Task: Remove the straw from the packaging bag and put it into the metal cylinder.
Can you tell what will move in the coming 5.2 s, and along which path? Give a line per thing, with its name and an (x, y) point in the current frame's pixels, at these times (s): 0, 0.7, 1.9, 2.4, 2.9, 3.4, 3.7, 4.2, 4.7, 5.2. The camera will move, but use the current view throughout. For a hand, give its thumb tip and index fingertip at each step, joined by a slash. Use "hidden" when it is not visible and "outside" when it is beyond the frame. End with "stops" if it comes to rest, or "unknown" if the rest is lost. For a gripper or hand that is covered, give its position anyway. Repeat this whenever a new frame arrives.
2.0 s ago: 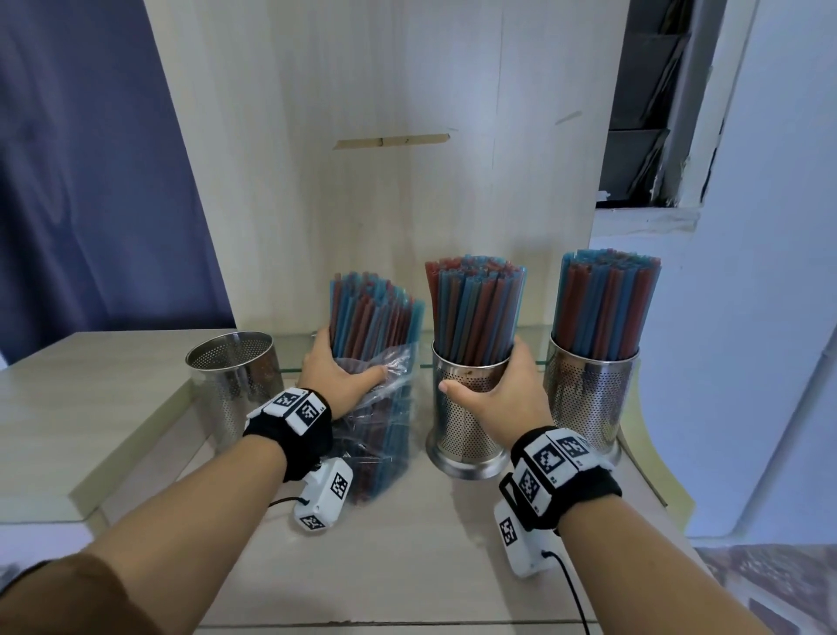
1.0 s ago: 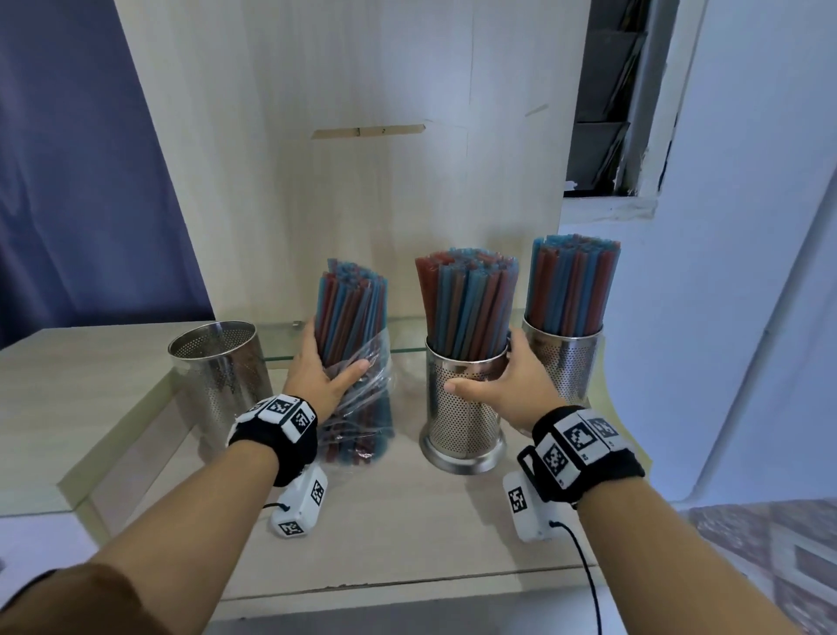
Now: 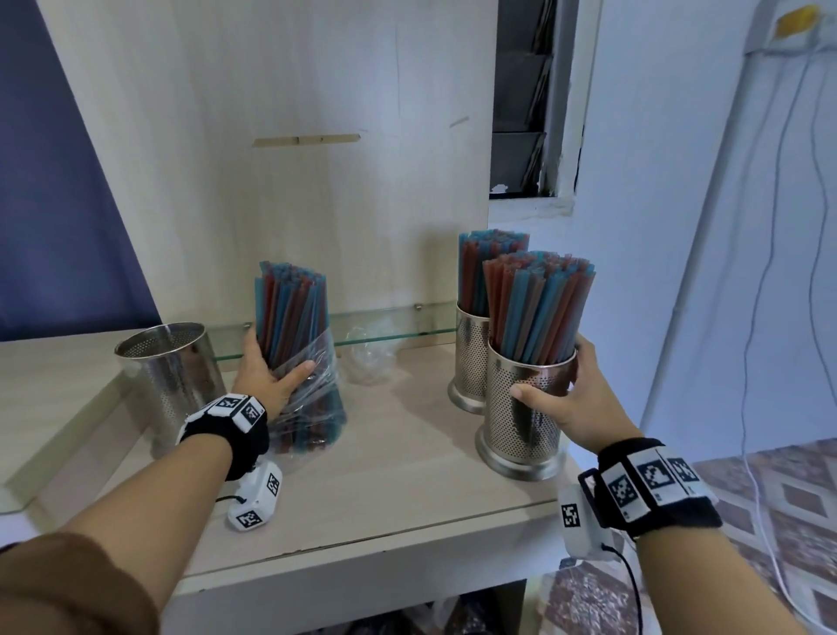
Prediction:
clear plastic bag of straws: (298, 361) (338, 371) (376, 322) (369, 328) (358, 343) (370, 344) (371, 340) (343, 335) (341, 340) (334, 339)
perforated metal cylinder: (174, 385) (174, 385) (174, 385) (174, 385) (182, 392) (299, 381) (304, 378) stops
left hand: (309, 361)/(262, 323) (344, 369)/(315, 322) (414, 374)/(359, 311) (341, 334)/(300, 298) (210, 364)/(128, 326) (316, 362)/(255, 317) (323, 377)/(268, 320) stops
right hand: (514, 395)/(553, 332) (368, 403)/(389, 313) (357, 322)/(405, 299) (368, 330)/(431, 295) (370, 362)/(431, 310) (385, 364)/(434, 315) (380, 366)/(433, 315) (376, 305)/(425, 292) (392, 298)/(424, 300) (359, 364)/(418, 288)

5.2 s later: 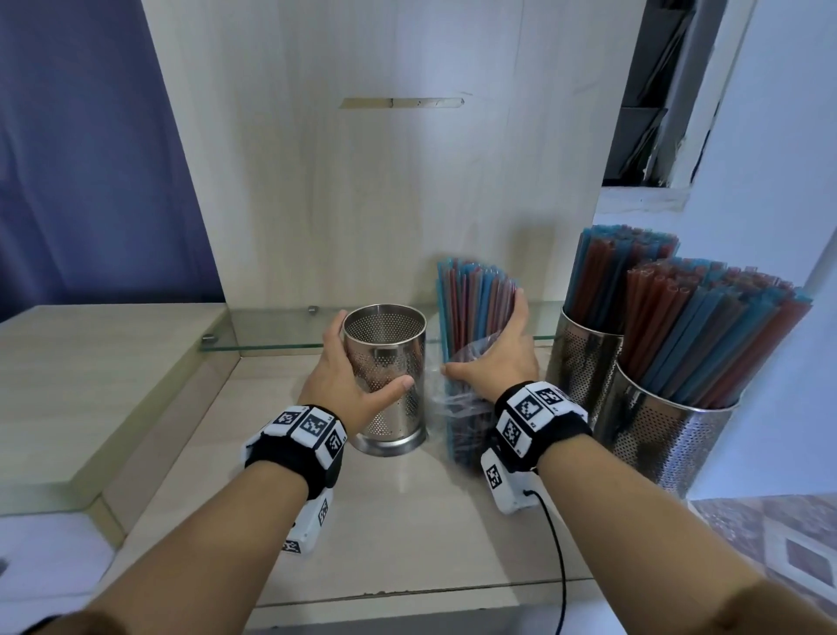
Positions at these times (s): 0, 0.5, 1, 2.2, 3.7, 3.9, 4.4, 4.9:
clear plastic bag of straws: (471, 363) (470, 335) (461, 354) (449, 389) (449, 389) (449, 389) (449, 389) (453, 369)
bunch of red and blue straws: hidden hidden hidden (510, 272) (406, 229) (384, 274) (364, 289) (364, 289)
right hand: (444, 370)/(518, 287) (462, 333)/(536, 268) (442, 313)/(488, 294) (494, 244)/(493, 250) (423, 151)/(424, 149) (369, 238)/(383, 224) (357, 273)/(386, 216) (453, 353)/(502, 306)

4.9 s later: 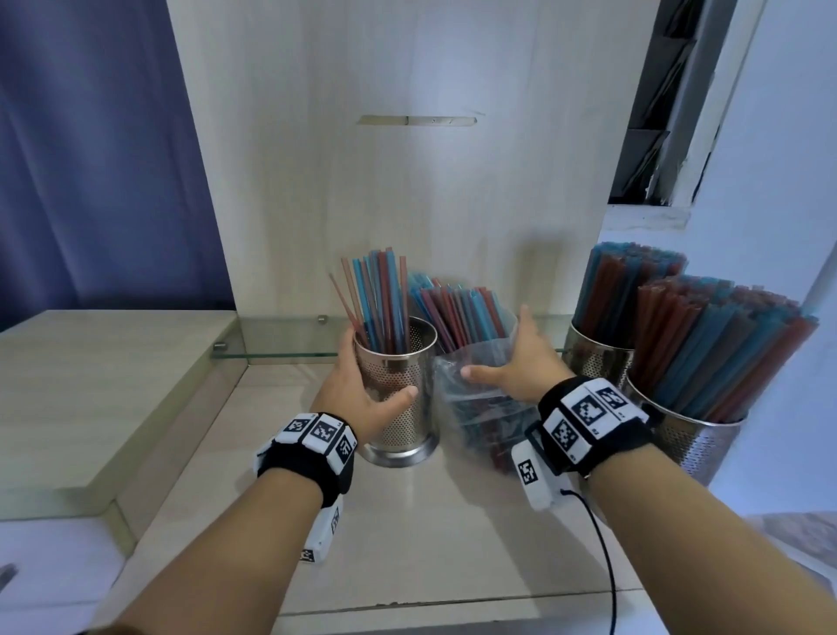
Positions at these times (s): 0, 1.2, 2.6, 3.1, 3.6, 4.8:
clear plastic bag of straws: (479, 380) (659, 494) (580, 502) (555, 523) (409, 483) (347, 384)
perforated metal cylinder: (396, 393) (457, 400) stops
left hand: (414, 391)/(359, 320) (529, 436)/(492, 336) (518, 460)/(400, 312) (468, 423)/(407, 328) (413, 439)/(329, 329) (372, 394)/(280, 314)
right hand: (465, 364)/(512, 319) (523, 414)/(537, 390) (434, 358)/(473, 321) (419, 343)/(440, 300) (397, 300)/(375, 347) (345, 351)/(381, 274)

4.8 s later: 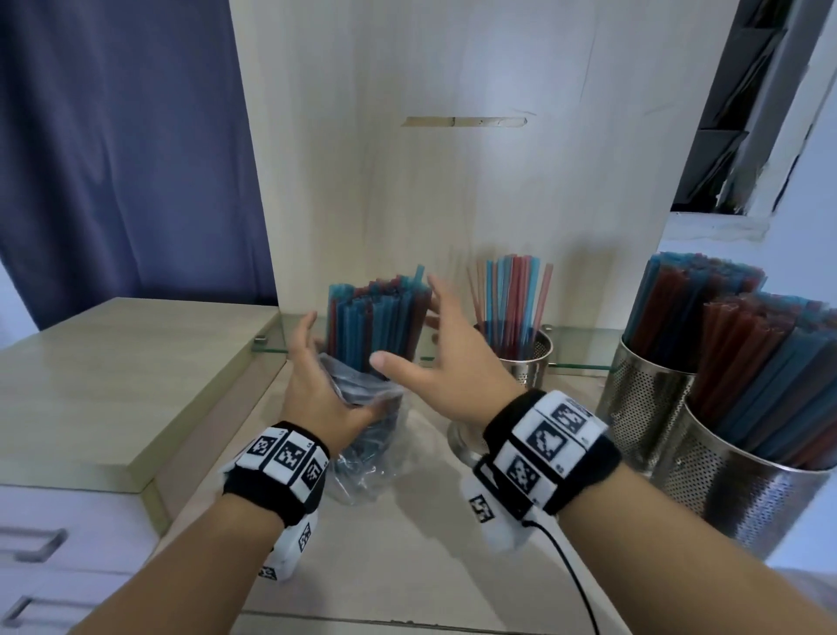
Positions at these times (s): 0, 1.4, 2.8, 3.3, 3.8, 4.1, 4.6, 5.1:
bunch of mostly blue straws: hidden hidden (399, 301) (408, 283) (432, 222) (483, 194) (582, 189) (512, 289)
left hand: (398, 400)/(314, 312) (383, 375)/(307, 311) (370, 363)/(316, 319) stops
right hand: (372, 354)/(414, 278) (385, 297)/(386, 289) (370, 229)/(370, 263) (389, 238)/(391, 236) (431, 142)/(439, 139) (499, 103)/(507, 100) (598, 90)/(612, 88) (492, 240)/(500, 240)

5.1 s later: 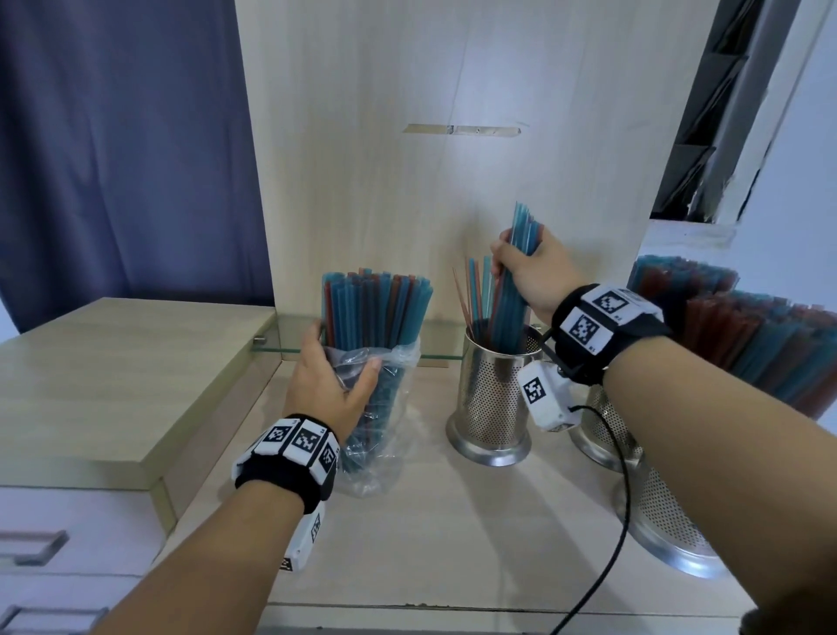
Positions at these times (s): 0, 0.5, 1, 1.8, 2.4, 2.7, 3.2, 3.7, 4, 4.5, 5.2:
clear plastic bag of straws: (371, 377) (374, 376) (373, 374) (372, 375) (375, 373) (375, 373) (375, 374) (384, 376) (380, 326) (409, 342) (410, 355)
bunch of mostly blue straws: (513, 288) (496, 300) hidden hidden hidden hidden hidden hidden hidden hidden hidden
left hand: (376, 357)/(328, 318) (376, 359)/(326, 318) (375, 359)/(325, 318) (375, 360)/(325, 318) (375, 359)/(325, 319) (375, 359)/(325, 319) (373, 362)/(325, 322) (378, 369)/(345, 317) (390, 317)/(317, 285) (412, 347)/(349, 296) (396, 294)/(372, 297)
right hand: (495, 242)/(502, 241) (473, 267)/(506, 216) (505, 289)/(555, 236) (451, 316)/(528, 239) (484, 286)/(491, 296) (480, 341)/(510, 311) (462, 396)/(519, 318) stops

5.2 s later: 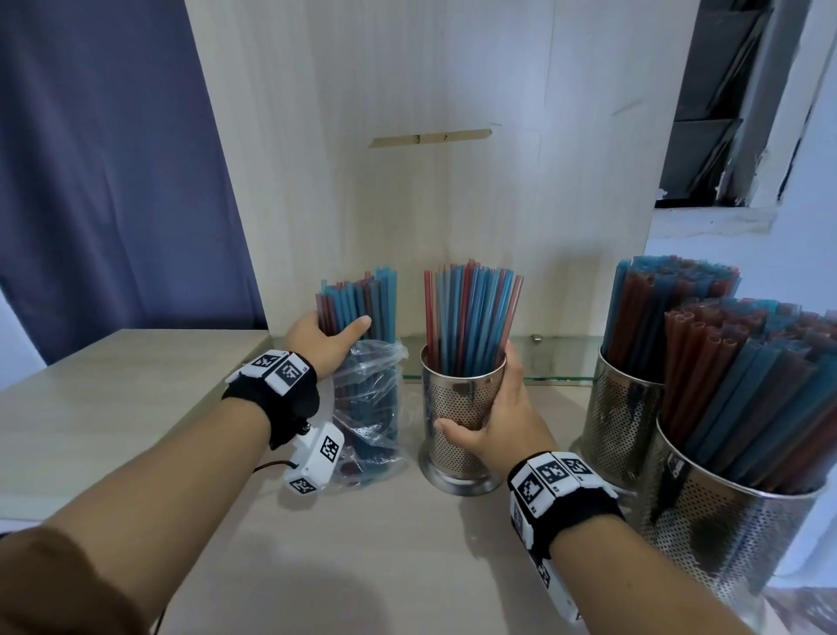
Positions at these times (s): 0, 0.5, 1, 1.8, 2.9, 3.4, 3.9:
bunch of blue and red straws: hidden (327, 310) (325, 274) (223, 149) (352, 226) (441, 301) hidden
left hand: (365, 315)/(347, 318) (343, 304)/(338, 307) (334, 247)/(334, 254) (169, 42)/(169, 52) (355, 126)/(358, 181) (474, 261)/(449, 270) (489, 311)/(418, 256)

